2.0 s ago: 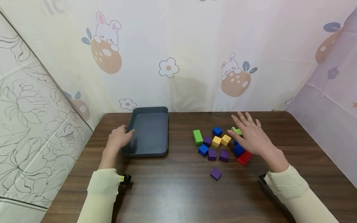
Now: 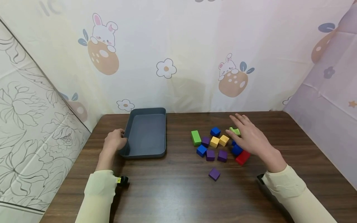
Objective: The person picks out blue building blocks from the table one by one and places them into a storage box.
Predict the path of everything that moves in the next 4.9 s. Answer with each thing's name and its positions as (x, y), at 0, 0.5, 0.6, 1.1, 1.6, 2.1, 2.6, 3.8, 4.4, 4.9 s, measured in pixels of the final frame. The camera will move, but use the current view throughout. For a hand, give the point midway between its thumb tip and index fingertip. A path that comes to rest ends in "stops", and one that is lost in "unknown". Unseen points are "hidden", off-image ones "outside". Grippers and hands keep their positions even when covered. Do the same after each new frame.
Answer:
blue cube block: (215, 132) (215, 132) (215, 132) (215, 132) (215, 132) (215, 132) (215, 132) (215, 131) (214, 129) (209, 124)

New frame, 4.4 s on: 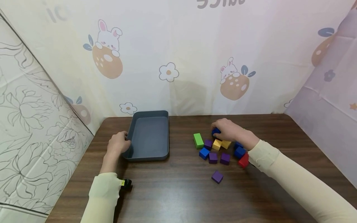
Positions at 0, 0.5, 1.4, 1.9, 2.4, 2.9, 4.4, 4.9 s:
blue cube block: (216, 131) (211, 127) (193, 120) (181, 119) (166, 120) (154, 123) hidden hidden
right hand: (218, 134) (213, 130) (196, 124) (183, 122) (168, 122) (157, 125) (145, 135) (145, 136)

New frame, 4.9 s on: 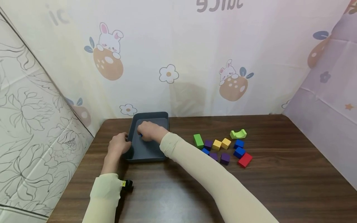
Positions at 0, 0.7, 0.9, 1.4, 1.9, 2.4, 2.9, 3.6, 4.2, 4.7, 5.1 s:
right hand: (145, 137) (144, 125) (146, 123) (154, 123) (173, 125) (185, 130) (194, 139) (202, 149) (204, 154) (202, 157) (201, 160)

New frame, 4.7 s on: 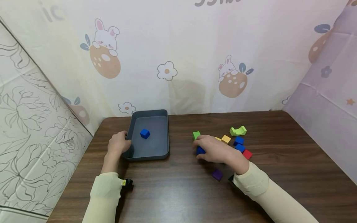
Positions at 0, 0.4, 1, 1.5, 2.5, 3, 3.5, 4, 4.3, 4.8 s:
blue cube block: (201, 151) (199, 153) (197, 155) (197, 155) (197, 156) (196, 156) (196, 153) (195, 150) (196, 149) (193, 145)
right hand: (201, 155) (200, 158) (199, 159) (199, 159) (198, 159) (198, 160) (197, 157) (196, 152) (196, 152) (195, 148)

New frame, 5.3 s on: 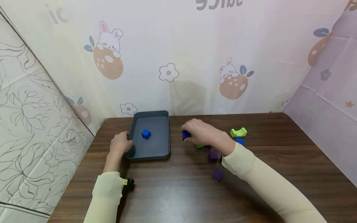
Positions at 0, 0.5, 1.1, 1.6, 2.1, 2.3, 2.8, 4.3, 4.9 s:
blue cube block: (186, 135) (175, 128) (165, 126) (160, 124) (156, 122) (154, 120) (152, 121) hidden hidden
right hand: (188, 139) (176, 131) (166, 130) (161, 128) (158, 124) (157, 123) (156, 123) (155, 126) (154, 126)

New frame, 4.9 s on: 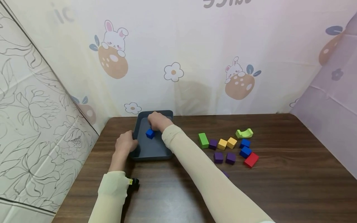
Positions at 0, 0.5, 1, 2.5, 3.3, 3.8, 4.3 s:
right hand: (158, 126) (158, 128) (156, 125) (165, 128) (176, 131) (182, 131) (195, 130)

